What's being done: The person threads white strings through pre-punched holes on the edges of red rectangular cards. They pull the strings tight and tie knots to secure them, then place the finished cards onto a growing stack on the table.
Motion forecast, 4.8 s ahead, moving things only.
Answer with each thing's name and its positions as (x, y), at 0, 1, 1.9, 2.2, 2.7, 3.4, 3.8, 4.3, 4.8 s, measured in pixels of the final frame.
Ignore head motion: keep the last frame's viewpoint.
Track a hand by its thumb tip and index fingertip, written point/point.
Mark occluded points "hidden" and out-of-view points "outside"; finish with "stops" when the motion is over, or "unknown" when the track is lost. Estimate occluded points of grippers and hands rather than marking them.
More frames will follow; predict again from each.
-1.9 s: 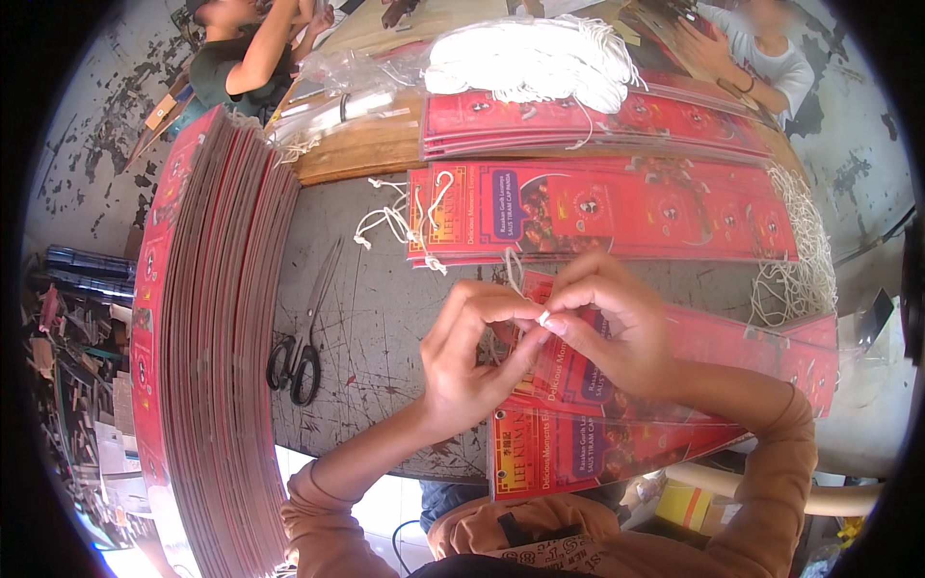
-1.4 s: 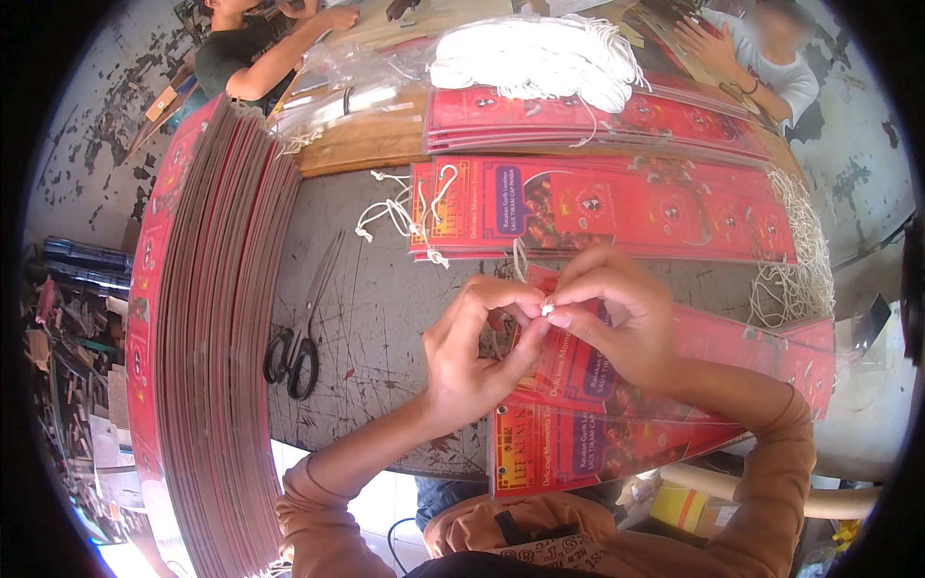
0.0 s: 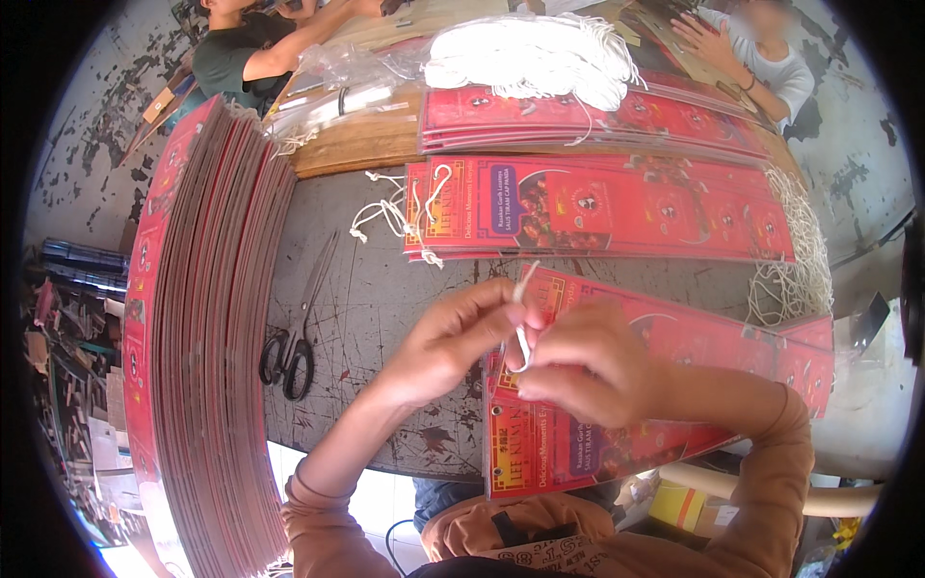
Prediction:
white string: (522, 335) (539, 314) (528, 300) (530, 302) (538, 307) (527, 299) (522, 296) (520, 300) (513, 318)
left hand: (519, 312)/(535, 320) (518, 318)/(533, 298) (518, 306)/(515, 261) (513, 302)/(504, 276) (528, 302)/(519, 283) (506, 283)/(492, 276) (497, 280)/(489, 275) (530, 311)/(521, 280) (508, 312)/(507, 291)
right hand: (530, 388)/(533, 385) (550, 290)/(547, 284) (537, 307)/(540, 291) (542, 302)/(537, 287) (548, 293)/(534, 287) (546, 295)/(535, 258) (548, 291)/(539, 258) (547, 296)/(538, 260) (544, 304)/(532, 270)

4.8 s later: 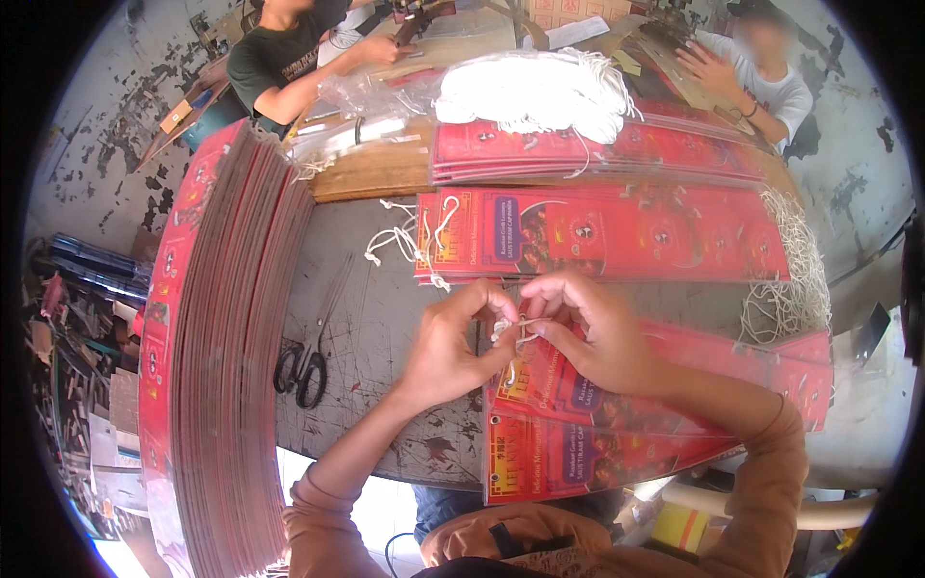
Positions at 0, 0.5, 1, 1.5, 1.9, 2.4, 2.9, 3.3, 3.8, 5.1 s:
red rectangular printed card: (679, 354) (690, 357) (637, 283) (603, 223) stops
white string: (510, 335) (519, 316) (445, 251) (400, 231) stops
red rectangular printed card: (639, 444) (639, 444) (639, 444) (639, 444) (639, 444) (646, 435) (644, 429) (644, 429) (641, 432) (652, 350)
white string: hidden hidden hidden hidden hidden hidden hidden (624, 302) (694, 324) (527, 346)
left hand: (508, 332)/(507, 312) (531, 310)/(541, 304) (439, 244)/(463, 252) (424, 213)/(352, 161) (476, 273)/(485, 244) (529, 388)/(542, 352) (522, 396)/(533, 360) (515, 398)/(508, 369) (514, 404)/(500, 374) (504, 343)/(502, 353)
right hand: (541, 324)/(530, 293) (551, 352)/(547, 296) (710, 264)/(711, 238) (709, 265)/(707, 233) (757, 328)/(762, 318) (745, 306)/(750, 298) (674, 294)/(686, 295) (634, 302)/(631, 303) (593, 353)/(574, 353) (536, 346)/(531, 342)

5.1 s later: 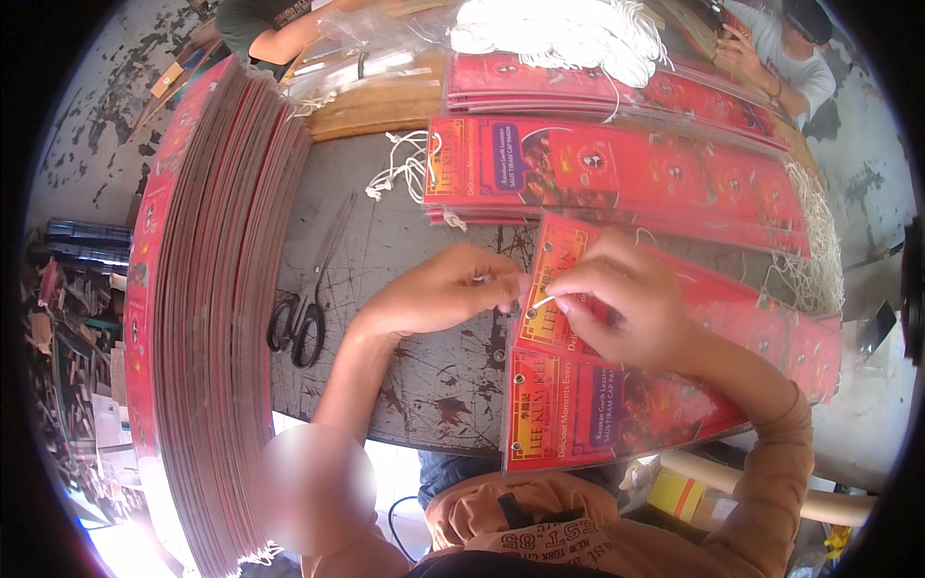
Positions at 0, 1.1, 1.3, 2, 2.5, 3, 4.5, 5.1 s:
red rectangular printed card: (694, 309) (691, 309) (690, 309) (688, 311) (678, 326) (680, 316) (697, 324) (701, 320)
white string: (556, 296) (545, 309) (542, 309) (508, 283) (542, 308) (618, 246) (582, 371) (584, 369)
left hand: (527, 292)/(523, 304) (515, 312)/(528, 300) (518, 313)/(528, 301) (453, 190)/(470, 198) (458, 179)/(464, 179) (540, 257)/(533, 239) (531, 268)/(542, 272) (530, 277)/(544, 278)
right hand: (566, 297)/(563, 292) (551, 318)/(561, 308) (549, 319)/(561, 307) (546, 322)/(558, 302) (616, 314)/(632, 298) (791, 95)/(774, 100) (554, 265)/(568, 251) (551, 267)/(569, 255)

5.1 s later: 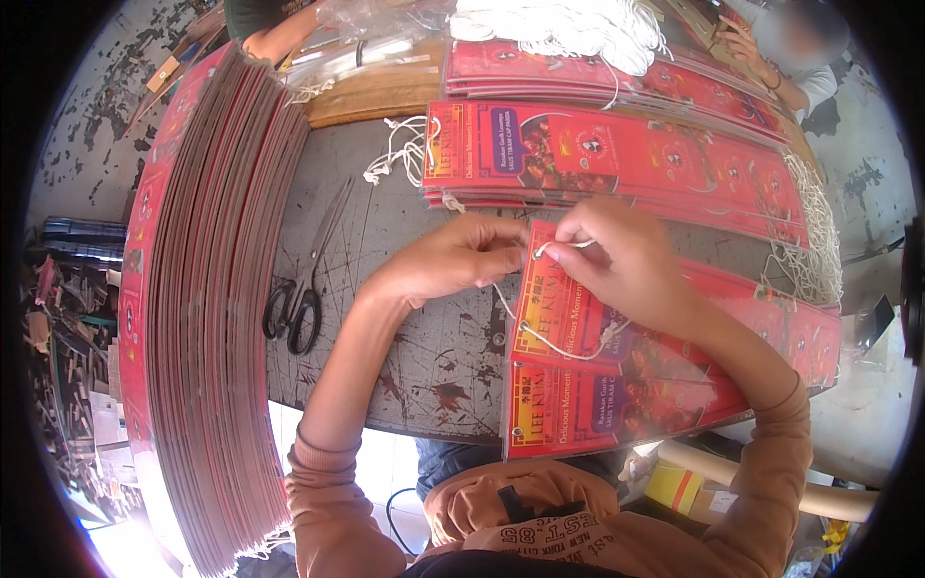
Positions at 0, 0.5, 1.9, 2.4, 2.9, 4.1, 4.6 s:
white string: (585, 354) (583, 356) (566, 288) (553, 318) (554, 292) (538, 286) (504, 276)
left hand: (531, 260)/(544, 262) (523, 250)/(529, 265) (408, 169)/(398, 167) (536, 272)/(542, 256) (524, 265)/(520, 212) (506, 230)/(508, 213) (402, 180)/(386, 158)
right hand: (552, 250)/(570, 238) (551, 258)/(553, 244) (572, 214)/(575, 214) (540, 294)/(531, 232) (558, 261)/(544, 246) (560, 247)/(544, 232) (564, 245)/(559, 233)

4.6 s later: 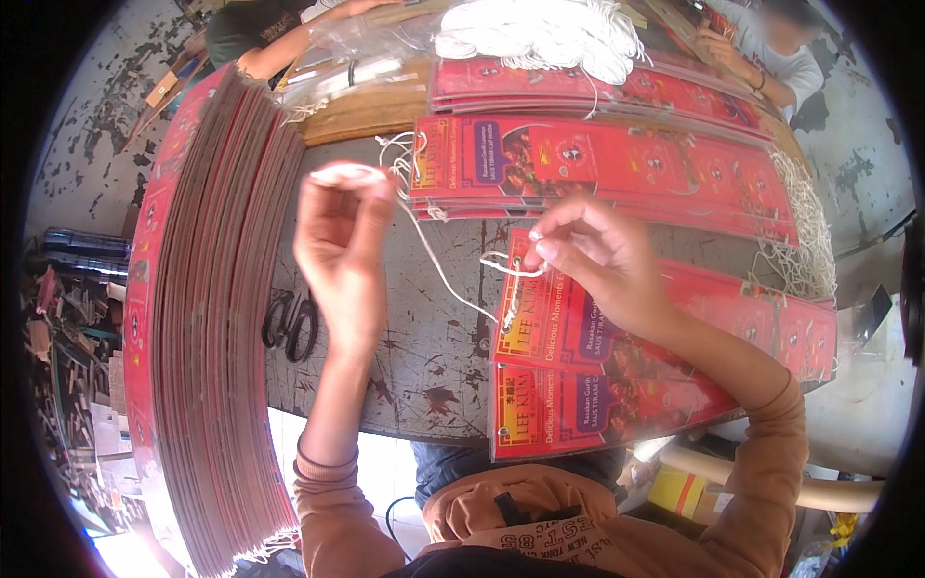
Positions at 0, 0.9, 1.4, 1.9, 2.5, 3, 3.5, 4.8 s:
white string: (484, 282) (543, 262) (538, 264) (554, 244) (526, 297) (520, 331) (531, 269) (512, 265)
left hand: (388, 195)/(372, 176) (520, 281)/(551, 200) (510, 286)/(547, 198) (525, 295)/(539, 266) (520, 299)/(529, 332) (515, 323)/(509, 307) (507, 288)/(506, 269) (512, 276)/(511, 255)
right hand: (540, 250)/(536, 239) (547, 246)/(544, 234) (541, 256)/(540, 245) (569, 228)/(577, 219) (521, 356)/(523, 361) (522, 336)/(541, 325) (533, 290)/(536, 272) (526, 268)/(535, 259)

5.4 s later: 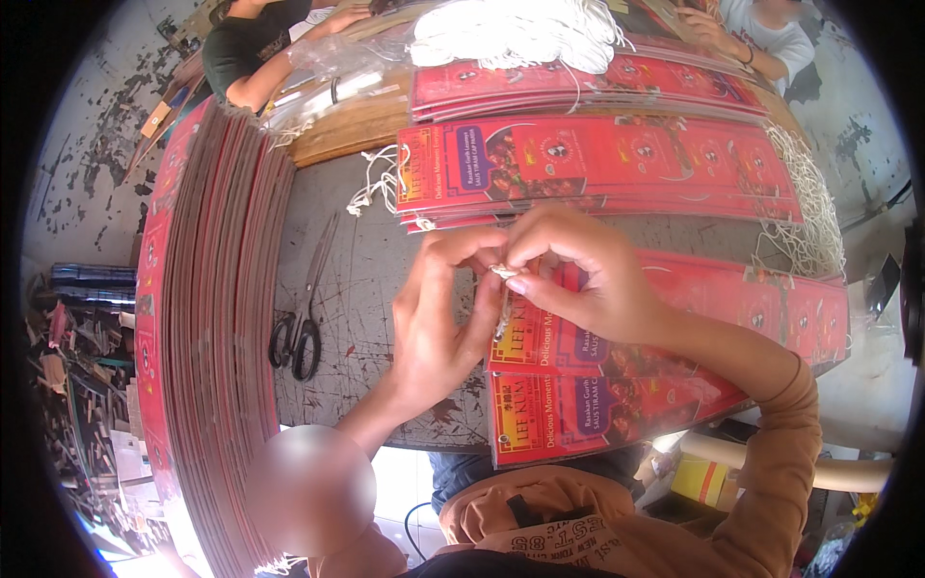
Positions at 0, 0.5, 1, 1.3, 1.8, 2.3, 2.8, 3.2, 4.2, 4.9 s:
left hand: (491, 274)/(492, 233) (492, 275)/(488, 255) (510, 280)/(495, 247) (509, 277)/(489, 246) (484, 260)/(476, 245) (485, 263)/(474, 247) (470, 252)/(465, 235) (487, 267)/(483, 248) (479, 267)/(474, 255) (478, 263)/(470, 250)
right hand: (514, 281)/(516, 270) (521, 277)/(509, 261) (526, 265)/(509, 249) (523, 267)/(506, 252) (518, 285)/(496, 254) (514, 297)/(497, 252) (515, 307)/(487, 243) (521, 277)/(506, 251) (522, 269)/(501, 245) (525, 268)/(510, 240)

